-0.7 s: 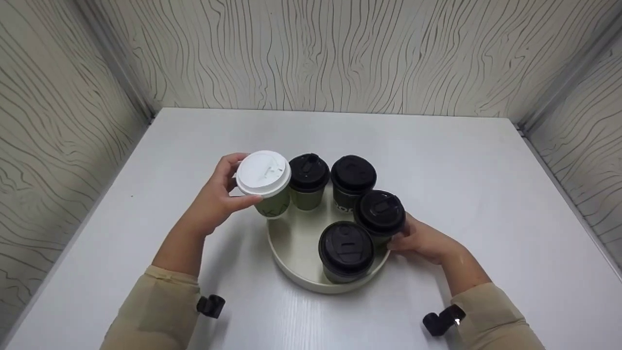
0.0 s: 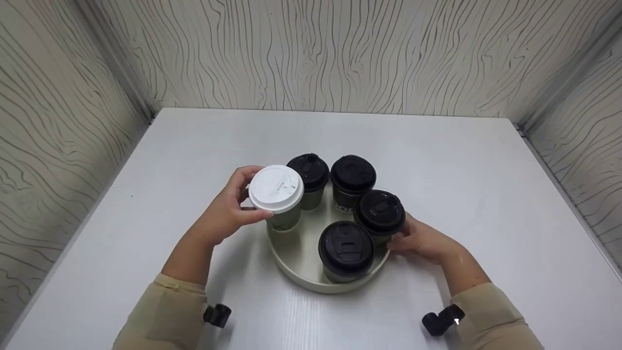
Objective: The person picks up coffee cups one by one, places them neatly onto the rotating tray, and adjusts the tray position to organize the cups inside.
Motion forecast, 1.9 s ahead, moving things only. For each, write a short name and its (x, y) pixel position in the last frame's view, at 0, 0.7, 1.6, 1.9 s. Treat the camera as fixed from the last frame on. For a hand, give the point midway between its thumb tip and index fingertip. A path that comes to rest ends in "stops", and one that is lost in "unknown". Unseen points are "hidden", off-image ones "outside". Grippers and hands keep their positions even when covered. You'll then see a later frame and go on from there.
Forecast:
green coffee cup with white lid: (278, 197) (285, 208) (286, 213) (287, 214)
left hand: (277, 200) (284, 211) (286, 216) (286, 217)

